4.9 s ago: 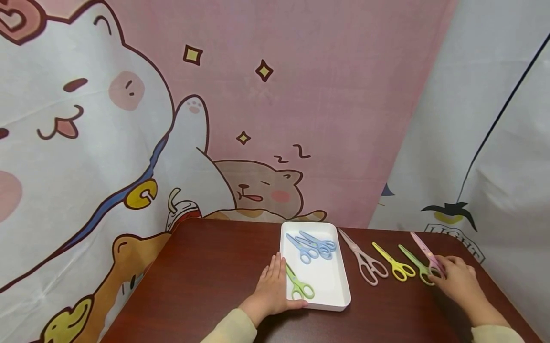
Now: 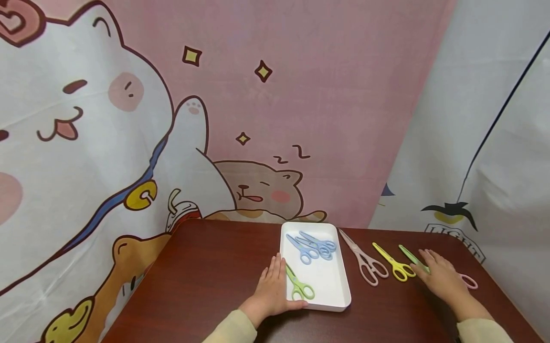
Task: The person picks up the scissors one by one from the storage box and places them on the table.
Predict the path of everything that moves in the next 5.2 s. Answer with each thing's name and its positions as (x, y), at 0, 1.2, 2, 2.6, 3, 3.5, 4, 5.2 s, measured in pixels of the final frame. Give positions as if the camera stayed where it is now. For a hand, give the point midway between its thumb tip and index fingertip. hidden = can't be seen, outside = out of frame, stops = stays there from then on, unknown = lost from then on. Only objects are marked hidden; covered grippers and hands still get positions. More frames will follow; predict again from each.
green scissors: (297, 284) (297, 284) (297, 284) (297, 284) (297, 284) (296, 282) (297, 282) (305, 273)
right hand: (423, 258) (366, 263) (337, 269) (321, 271) (307, 277) (302, 288) (303, 292) (315, 287)

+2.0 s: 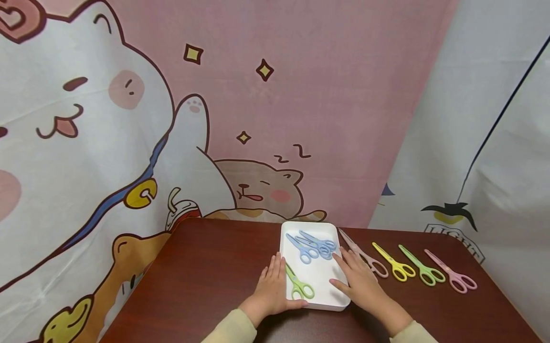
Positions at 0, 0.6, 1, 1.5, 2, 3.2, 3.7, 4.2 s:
green scissors: (297, 284) (297, 284) (297, 284) (296, 281) (297, 282) (305, 273) (309, 270) (315, 266)
right hand: (337, 269) (321, 270) (307, 277) (302, 287) (303, 291) (315, 286) (319, 280) (324, 277)

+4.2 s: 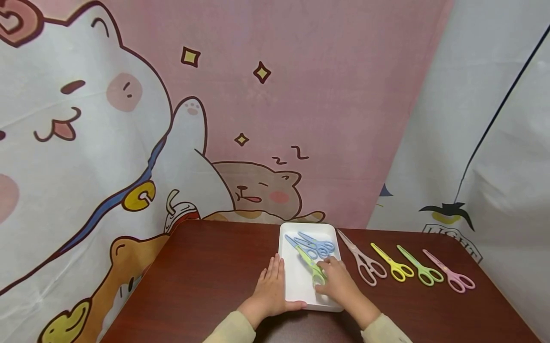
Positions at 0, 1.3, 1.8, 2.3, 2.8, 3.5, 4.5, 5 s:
green scissors: (314, 267) (336, 260) (351, 264) (363, 266) (367, 275) (368, 287) (371, 299) (371, 300)
right hand: (323, 278) (346, 272) (360, 275) (374, 279) (378, 287) (378, 301) (381, 314) (381, 314)

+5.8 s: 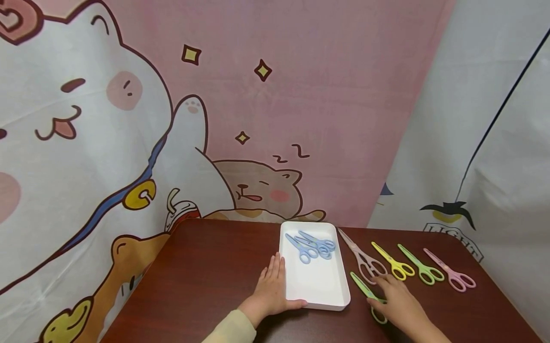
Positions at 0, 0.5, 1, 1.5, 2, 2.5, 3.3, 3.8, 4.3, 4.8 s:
right hand: (375, 292) (365, 277) (351, 271) (339, 267) (326, 263) (320, 257) (307, 248) (306, 249) (304, 254) (306, 257)

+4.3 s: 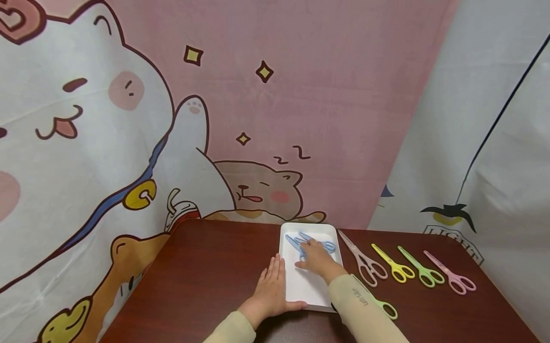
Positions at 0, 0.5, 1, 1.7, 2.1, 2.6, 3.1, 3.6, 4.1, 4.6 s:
light blue scissors: (300, 250) (300, 251) (300, 254) (301, 253) (304, 248) (307, 247) (315, 246) (322, 247) (333, 250) (344, 254)
right hand: (304, 255) (306, 258) (308, 261) (311, 261) (312, 256) (316, 256) (323, 256) (331, 256) (343, 259) (354, 265)

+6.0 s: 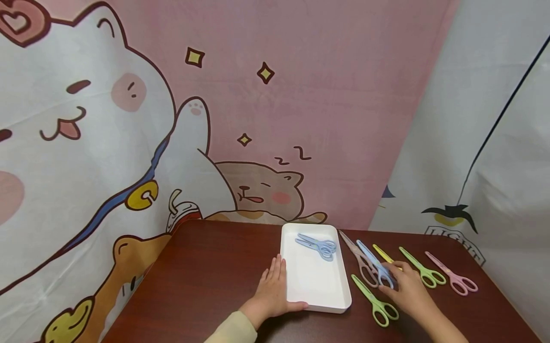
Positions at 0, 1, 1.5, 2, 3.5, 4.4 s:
light blue scissors: (377, 265) (399, 279) (406, 287) (413, 294) (416, 304) (416, 305)
right hand: (388, 278) (410, 293) (416, 301) (423, 310) (427, 322) (426, 321)

